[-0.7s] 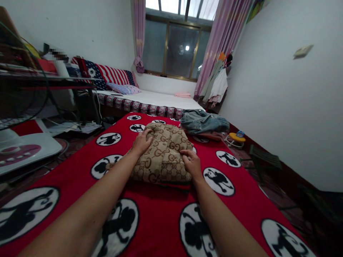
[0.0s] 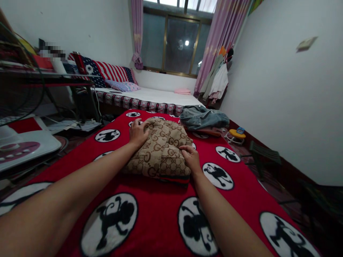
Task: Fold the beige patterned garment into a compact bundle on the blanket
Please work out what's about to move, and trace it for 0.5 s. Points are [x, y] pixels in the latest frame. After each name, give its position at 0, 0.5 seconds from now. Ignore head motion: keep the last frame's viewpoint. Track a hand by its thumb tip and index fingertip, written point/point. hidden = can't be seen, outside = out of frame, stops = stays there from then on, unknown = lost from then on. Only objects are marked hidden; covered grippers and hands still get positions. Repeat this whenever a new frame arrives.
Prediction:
left hand: [148, 128]/[149, 123] [170, 139]/[167, 130]

